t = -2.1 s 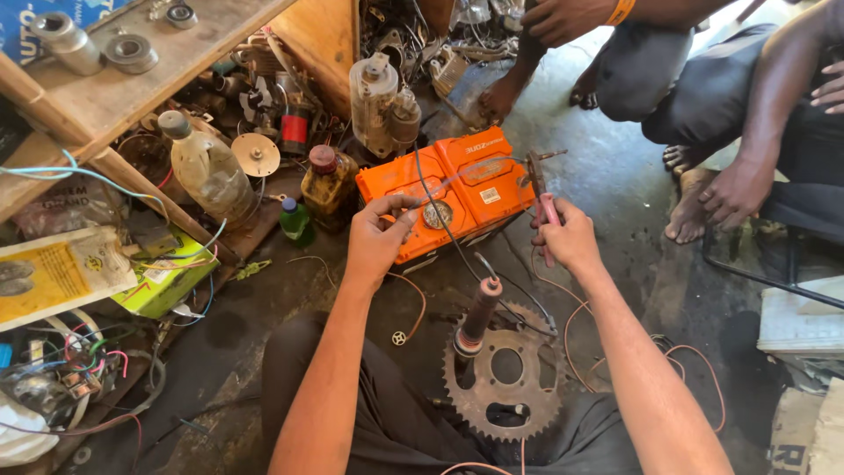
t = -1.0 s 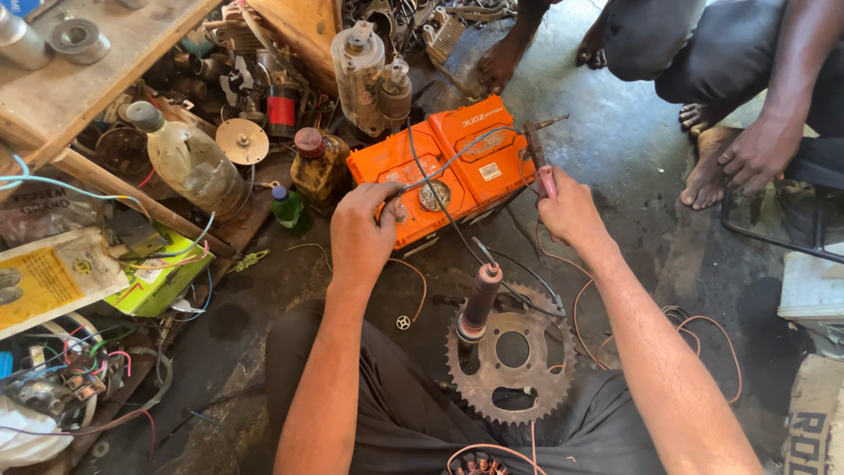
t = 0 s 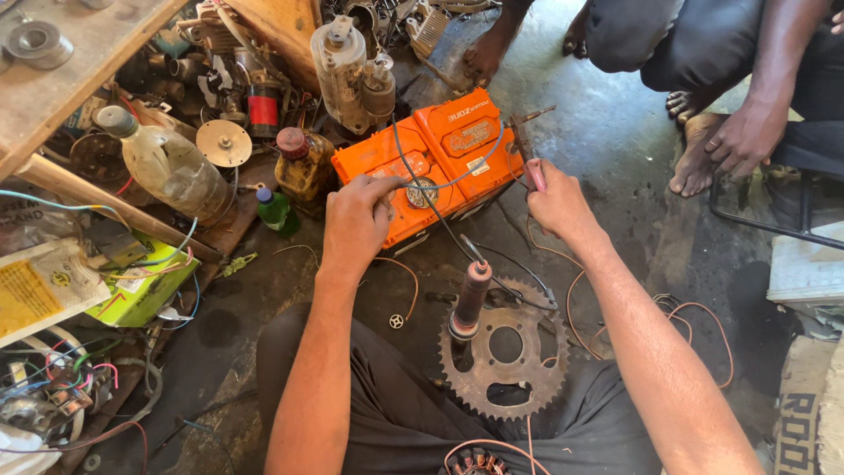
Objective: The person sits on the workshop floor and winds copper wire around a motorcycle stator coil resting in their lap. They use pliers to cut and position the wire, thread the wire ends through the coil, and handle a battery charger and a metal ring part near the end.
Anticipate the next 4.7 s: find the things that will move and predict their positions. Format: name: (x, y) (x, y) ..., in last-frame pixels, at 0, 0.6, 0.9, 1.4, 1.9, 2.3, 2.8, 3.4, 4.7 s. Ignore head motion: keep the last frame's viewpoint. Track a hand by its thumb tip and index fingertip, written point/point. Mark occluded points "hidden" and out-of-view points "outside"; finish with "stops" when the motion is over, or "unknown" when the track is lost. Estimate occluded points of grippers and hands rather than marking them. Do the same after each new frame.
short blue wire: (468, 173) (460, 162) (461, 161) (458, 158) stops

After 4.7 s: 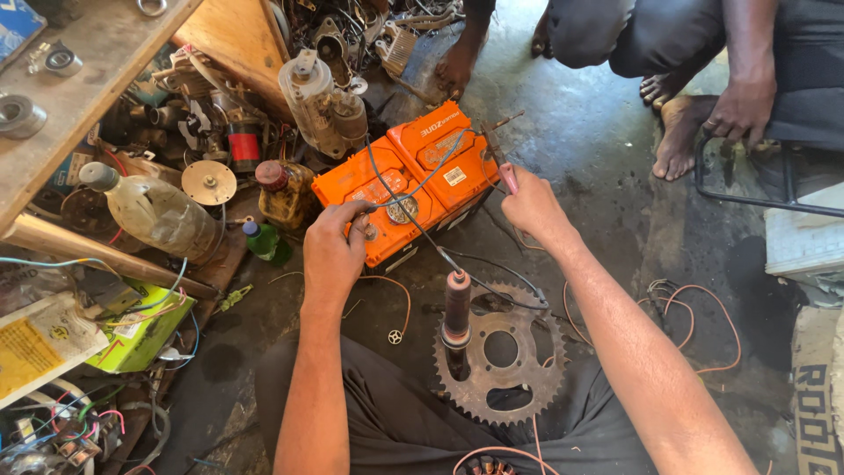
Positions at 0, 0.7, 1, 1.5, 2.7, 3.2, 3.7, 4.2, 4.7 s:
right hand: (515, 194)/(505, 169) (518, 195)/(509, 173) (518, 194)/(510, 179) (519, 199)/(508, 174) (521, 199)/(511, 187) stops

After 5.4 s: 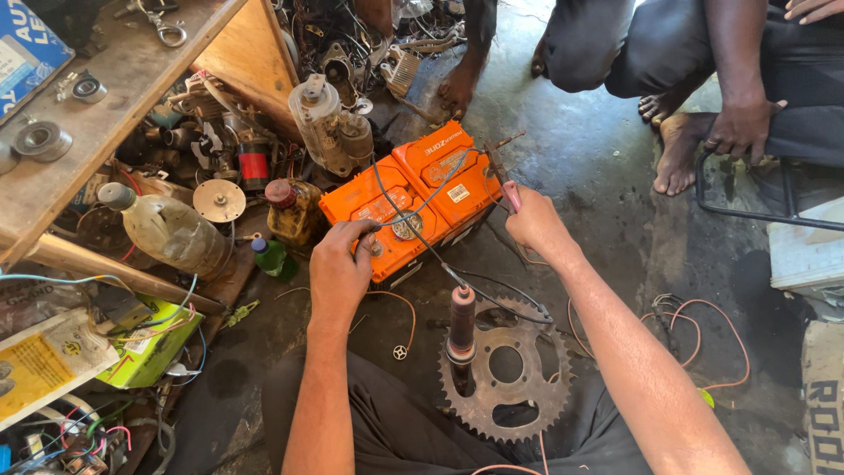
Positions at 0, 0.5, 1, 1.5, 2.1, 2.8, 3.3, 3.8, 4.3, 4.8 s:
pink-handled pliers: (509, 186) (510, 186) (511, 187) (511, 184) (511, 184) (512, 186) (513, 187) (574, 197) (588, 458) (567, 463)
short blue wire: (434, 193) (436, 192) (436, 194) (437, 192) (436, 191) (437, 195) (437, 196) (475, 245) (665, 470) (586, 473)
left hand: (369, 236)/(373, 225) (370, 235)/(374, 224) (371, 236)/(374, 226) (371, 235)/(374, 224) (371, 234)/(374, 223) (372, 237)/(375, 225) (373, 238)/(375, 225) (383, 278)/(382, 269) outside outside
right hand: (519, 214)/(513, 205) (520, 213)/(513, 206) (520, 213)/(515, 207) (521, 213)/(515, 205) (522, 214)/(515, 206) (522, 214)/(516, 208) (522, 216)/(514, 210) (570, 233)/(559, 225) outside/(568, 465) outside/(545, 466)

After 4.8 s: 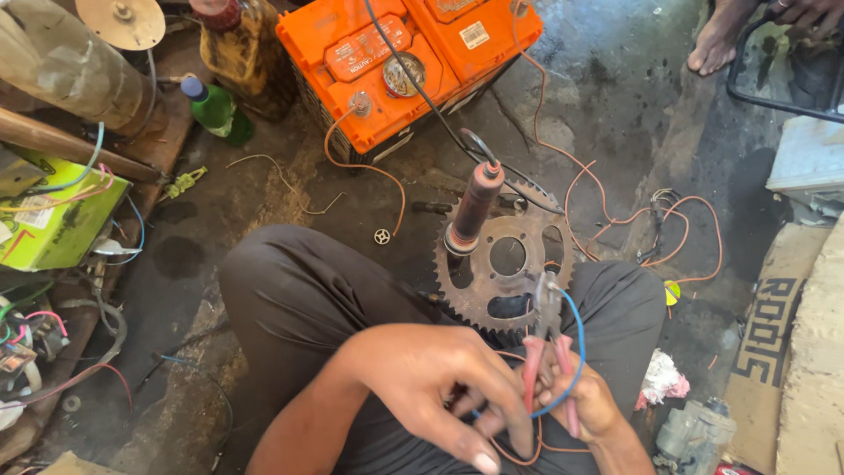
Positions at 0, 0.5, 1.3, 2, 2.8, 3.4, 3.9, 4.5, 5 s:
pink-handled pliers: (549, 344) (557, 352) (554, 344) (551, 333) (611, 467) (561, 426) (544, 427) stops
short blue wire: (580, 363) (590, 382) (592, 378) (582, 360) outside (626, 460) (607, 454) stops
left hand: (475, 469)/(506, 451) (460, 436)/(488, 416) (452, 439)/(477, 428) (462, 426)/(487, 415) (447, 404)/(434, 393) outside outside/(520, 464) (531, 438)/(540, 435) (526, 430)/(533, 426)
right hand: (555, 389)/(525, 346) (557, 403)/(531, 375) (553, 390)/(542, 364) (546, 380)/(537, 358) outside/(589, 473) outside/(546, 439) (577, 474)/(534, 442) outside/(531, 443) outside/(550, 458)

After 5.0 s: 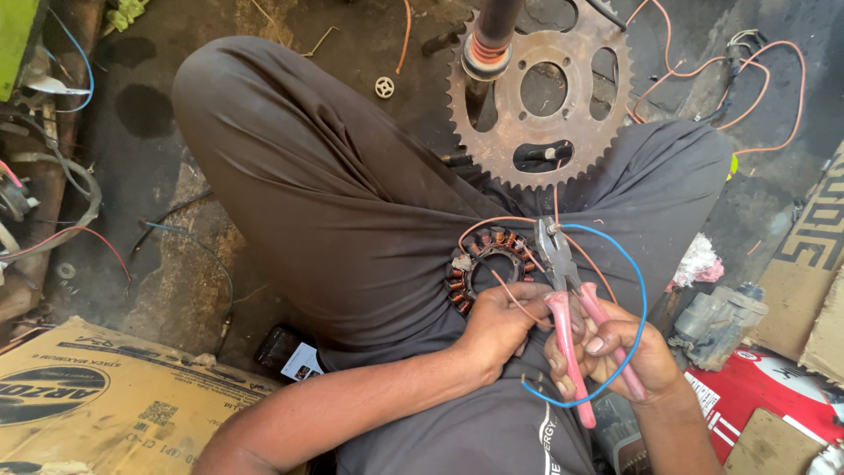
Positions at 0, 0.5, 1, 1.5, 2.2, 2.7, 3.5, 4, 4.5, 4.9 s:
left hand: (550, 299)/(558, 297) (554, 304)/(560, 299) (555, 307)/(560, 304) (555, 307)/(561, 303) (552, 304)/(558, 308) (549, 305)/(552, 307) (547, 290)/(549, 297) (542, 281)/(551, 287) stops
right hand: (601, 346)/(577, 325) (600, 345)/(550, 313) (592, 345)/(546, 312) (587, 347)/(558, 325) (598, 351)/(564, 323) (596, 350)/(573, 329) (596, 351)/(559, 326) (595, 355)/(551, 326) (594, 353)/(557, 320) (590, 353)/(573, 334)

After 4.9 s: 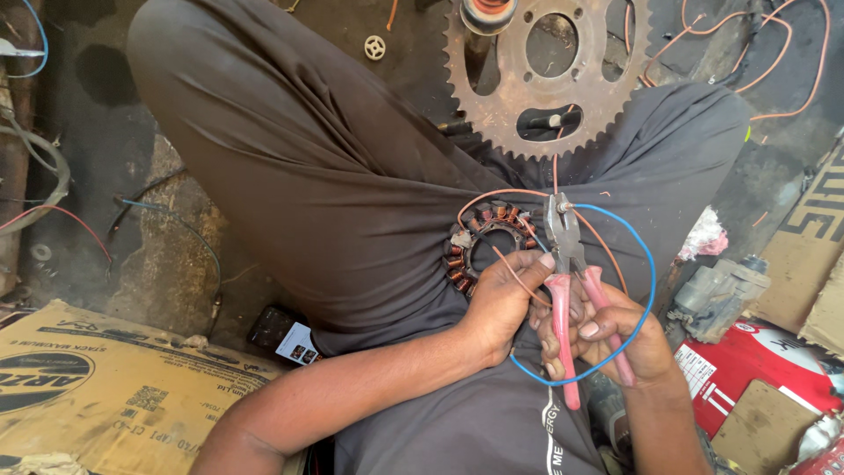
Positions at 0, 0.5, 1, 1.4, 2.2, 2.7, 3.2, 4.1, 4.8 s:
pink-handled pliers: (574, 280) (571, 282) (572, 284) (572, 285) (576, 289) (576, 287) (578, 287) outside outside
short blue wire: (650, 306) (647, 310) (648, 313) (648, 314) (652, 319) (653, 318) (655, 318) outside hidden
right hand: (597, 330)/(578, 310) (594, 334)/(567, 312) (595, 337)/(559, 312) (594, 337)/(561, 313) (600, 340)/(551, 307) (602, 339)/(560, 308) (604, 339)/(557, 303) outside (580, 258)/(589, 236)

